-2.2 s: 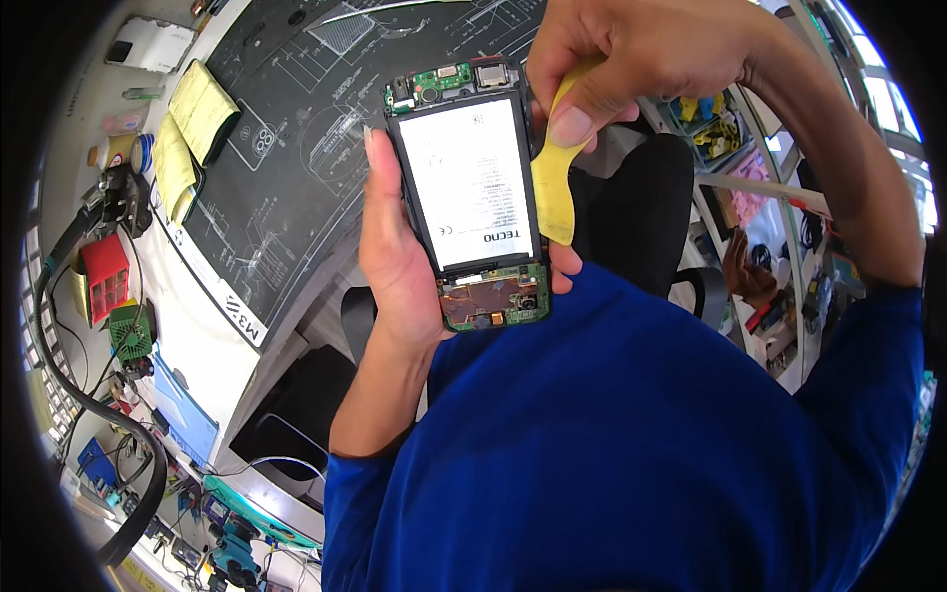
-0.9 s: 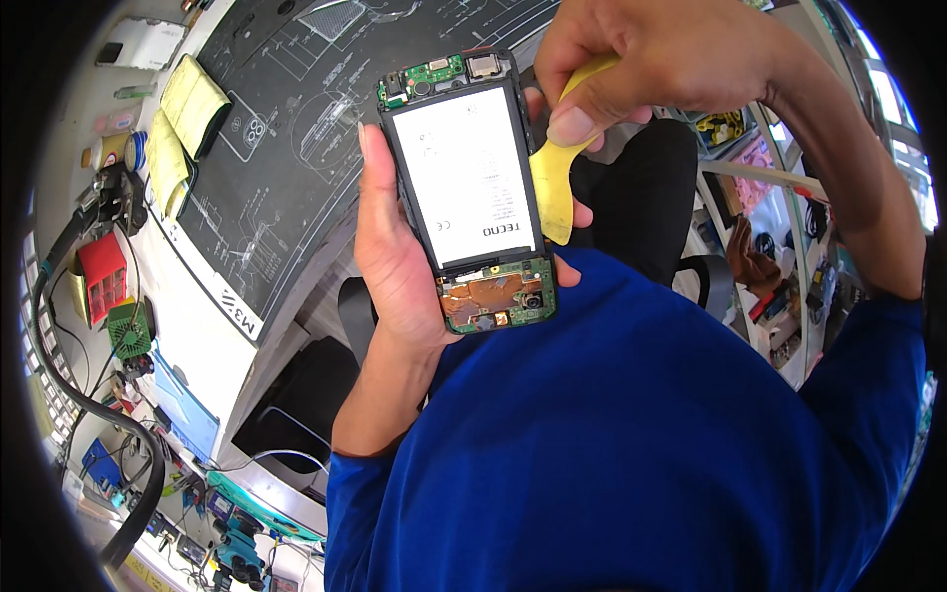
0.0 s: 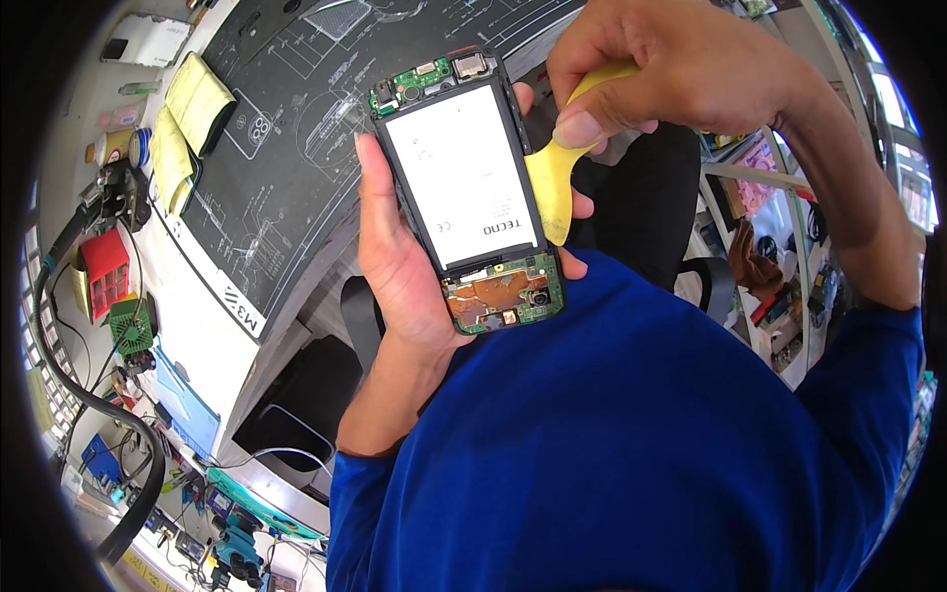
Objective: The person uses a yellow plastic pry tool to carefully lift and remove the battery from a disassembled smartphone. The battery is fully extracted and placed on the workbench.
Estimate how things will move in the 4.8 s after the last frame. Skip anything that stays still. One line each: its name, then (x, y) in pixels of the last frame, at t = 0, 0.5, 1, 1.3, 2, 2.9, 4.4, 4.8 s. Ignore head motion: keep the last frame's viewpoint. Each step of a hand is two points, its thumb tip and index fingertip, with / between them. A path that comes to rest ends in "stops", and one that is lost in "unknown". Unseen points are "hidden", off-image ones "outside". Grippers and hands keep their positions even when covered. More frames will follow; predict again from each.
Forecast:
disassembled smartphone with white battery: (466, 185) (486, 199) (479, 200) (483, 199) (483, 198) (424, 151) (439, 174) (455, 183)
yellow plastic pry tool: (559, 157) (567, 163) (564, 164) (566, 165) (565, 169) (527, 49) (522, 116) (538, 137)
left hand: (349, 147)/(513, 96) (365, 145)/(534, 123) (359, 164)/(524, 127) (361, 158)/(523, 115) (370, 150)/(532, 114) (289, 149)/(429, 51) (328, 120)/(484, 82) (342, 119)/(501, 94)
right hand: (563, 144)/(588, 145) (565, 154)/(589, 153) (556, 165)/(583, 153) (562, 164)/(590, 155) (559, 162)/(589, 151) (543, 85)/(549, 100) (580, 147)/(525, 25) (570, 169)/(559, 96)

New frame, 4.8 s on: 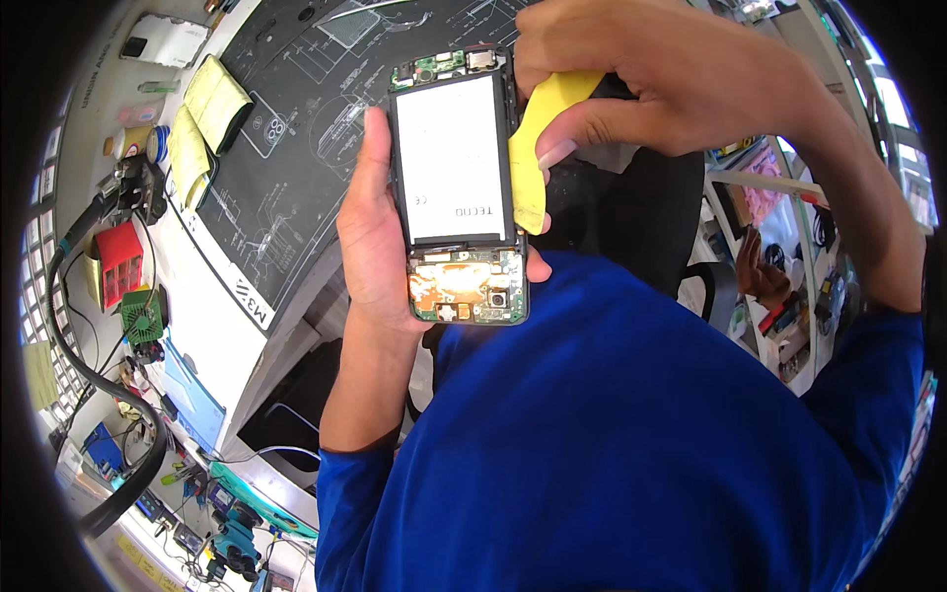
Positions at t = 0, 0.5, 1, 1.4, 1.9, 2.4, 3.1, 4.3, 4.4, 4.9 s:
disassembled smartphone with white battery: (456, 181) (453, 182) (457, 180) (459, 180) (468, 170) (423, 156) (405, 151) (431, 196) (446, 208) (473, 199)
yellow plastic pry tool: (531, 136) (529, 143) (537, 141) (539, 142) (558, 129) (520, 54) (511, 51) (492, 189) (512, 203) (554, 190)
left hand: (353, 120)/(499, 97) (357, 126)/(491, 103) (354, 126)/(492, 99) (357, 130)/(493, 101) (370, 107)/(511, 91) (302, 149)/(423, 57) (268, 173)/(417, 76) (321, 141)/(462, 110) (337, 144)/(482, 125) (338, 131)/(529, 113)
right hand: (560, 163)/(553, 98) (553, 167)/(540, 117) (557, 168)/(549, 117) (560, 170)/(549, 122) (579, 163)/(572, 95) (492, 96)/(468, 78) (457, 113)/(462, 88) (552, 146)/(498, 128) (566, 174)/(542, 157) (594, 134)/(618, 115)

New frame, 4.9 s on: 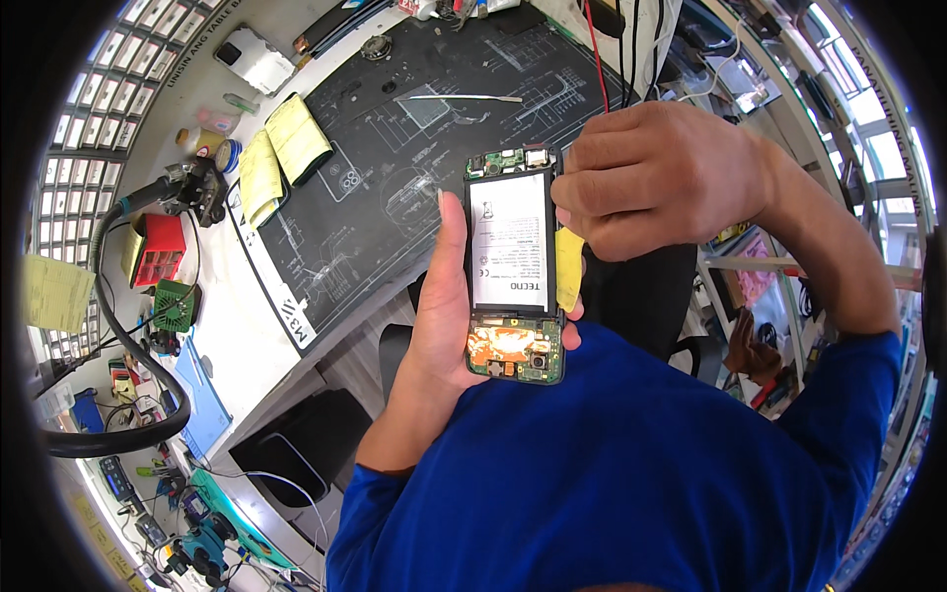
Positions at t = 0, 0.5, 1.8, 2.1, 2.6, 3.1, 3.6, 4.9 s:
disassembled smartphone with white battery: (513, 260) (532, 251) (529, 259) (530, 246) (415, 250) (382, 243) (376, 240) (402, 226)
yellow plastic pry tool: (568, 258) (592, 245) (607, 243) (611, 226) (581, 71) (513, 217) (503, 230) (498, 218)
left hand: (426, 197)/(556, 206) (428, 195)/(572, 192) (436, 198)/(577, 191) (430, 188)/(576, 177) (334, 224)/(434, 162) (284, 244)/(366, 150) (272, 248)/(373, 147) (296, 221)/(383, 132)
right hand: (596, 222)/(611, 210) (624, 220)/(620, 200) (613, 157)/(663, 174) (621, 138)/(680, 153) (625, 110)/(589, 61) (518, 247)/(562, 258) (512, 259)/(559, 263) (517, 241)/(538, 247)

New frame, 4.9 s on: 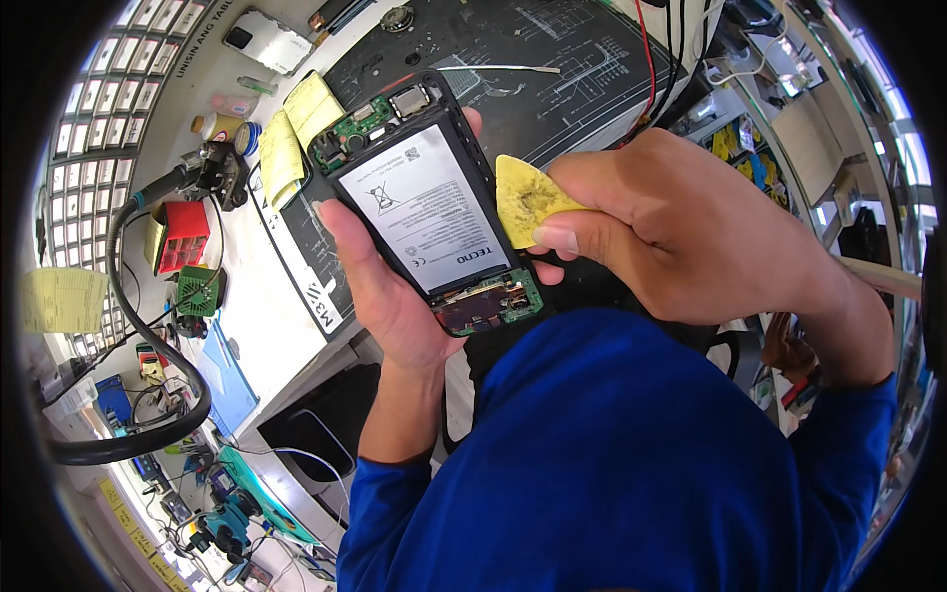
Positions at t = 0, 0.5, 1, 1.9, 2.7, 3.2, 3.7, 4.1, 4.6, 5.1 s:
disassembled smartphone with white battery: (428, 212) (439, 206) (451, 193) (446, 203) (449, 203) (459, 207) (451, 201) (449, 203) (436, 209) (474, 174)
yellow plastic pry tool: (537, 204) (543, 195) (568, 181) (543, 190) (530, 183) (527, 185) (523, 179) (519, 180) (475, 179) (526, 150)
left hand: (307, 210)/(402, 106) (322, 186)/(444, 109) (313, 191)/(449, 82) (326, 188)/(416, 100) (338, 185)/(430, 107) (355, 181)/(490, 116) (356, 181)/(460, 116) (339, 191)/(448, 118) (361, 184)/(449, 126) (378, 140)/(497, 96)
right hand: (558, 232)/(581, 238) (547, 225)/(559, 240) (588, 209)/(609, 241) (549, 215)/(573, 265) (538, 211)/(563, 256) (537, 219)/(573, 262) (524, 201)/(557, 256) (522, 209)/(563, 262) (489, 223)/(514, 241) (548, 186)/(547, 209)

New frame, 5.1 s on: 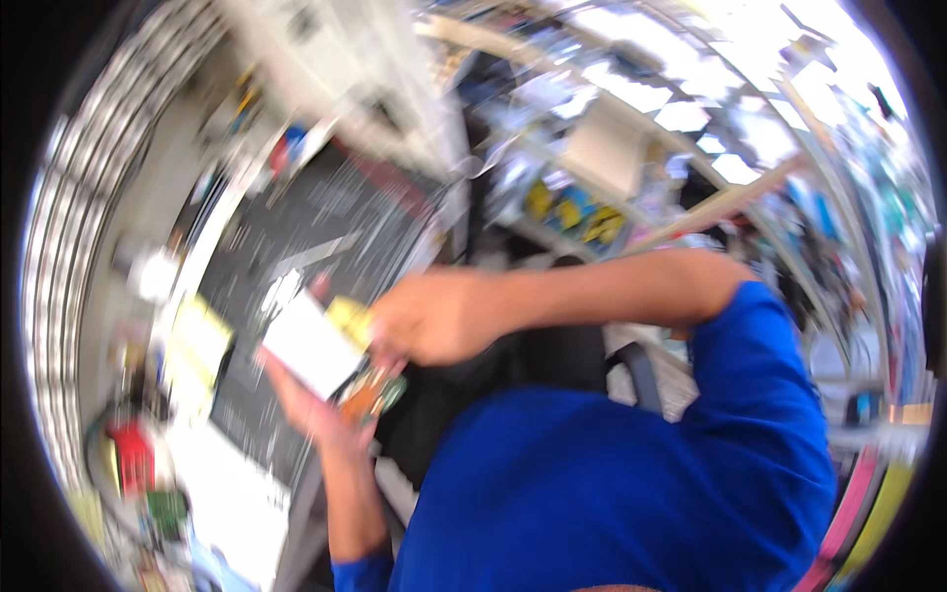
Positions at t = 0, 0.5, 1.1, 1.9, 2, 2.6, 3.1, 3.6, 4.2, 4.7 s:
disassembled smartphone with white battery: (326, 352) (312, 351) (315, 358) (315, 360) (316, 358) (308, 359) (302, 356) (310, 359) (311, 351) (321, 339)
yellow plastic pry tool: (352, 320) (346, 318) (338, 329) (336, 333) (335, 332) (326, 329) (319, 327) (330, 334) (320, 325) (336, 312)
left hand: (252, 352)/(320, 282) (246, 356)/(315, 282) (254, 360)/(314, 293) (254, 357)/(326, 299) (256, 356)/(318, 297) (249, 360)/(306, 295) (242, 355)/(304, 292) (249, 355)/(320, 300) (249, 350)/(311, 289) (255, 329)/(324, 274)
right hand: (376, 342)/(388, 355) (359, 332)/(402, 350) (346, 339)/(388, 353) (342, 346)/(387, 341) (340, 347)/(384, 353) (329, 349)/(371, 357) (319, 339)/(370, 334) (335, 342)/(384, 334) (322, 337)/(372, 340) (343, 316)/(394, 307)

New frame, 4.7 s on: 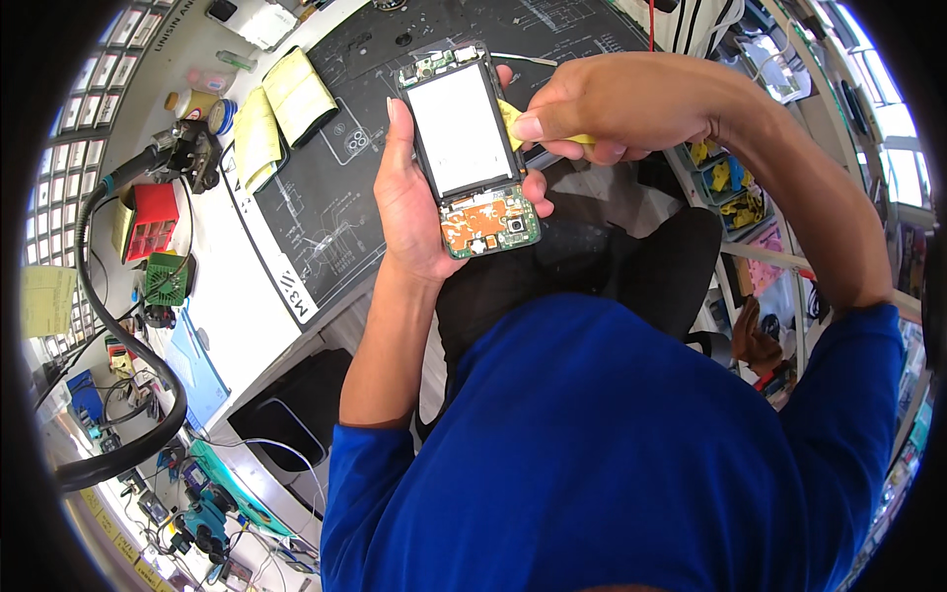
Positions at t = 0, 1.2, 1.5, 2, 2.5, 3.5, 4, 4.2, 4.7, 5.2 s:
disassembled smartphone with white battery: (466, 147) (416, 144) (436, 148) (490, 164) (486, 166) (467, 173) (465, 170) (471, 178) (468, 164) (406, 189)
yellow plastic pry tool: (513, 123) (524, 114) (524, 122) (567, 143) (563, 155) (527, 149) (537, 155) (534, 165) (524, 156) (703, 71)
left hand: (382, 101)/(509, 76) (314, 129)/(415, 48) (336, 121)/(447, 51) (385, 104)/(539, 81) (387, 119)/(517, 84) (373, 141)/(503, 91) (354, 144)/(501, 83) (366, 139)/(515, 98) (367, 125)/(515, 83) (336, 155)/(434, 93)
right hand: (523, 131)/(589, 156) (555, 128)/(596, 161) (545, 144)/(580, 176) (578, 159)/(613, 204) (566, 177)/(605, 225) (522, 177)/(575, 228) (558, 165)/(601, 200) (552, 167)/(593, 200) (544, 161)/(587, 199) (729, 60)/(745, 110)

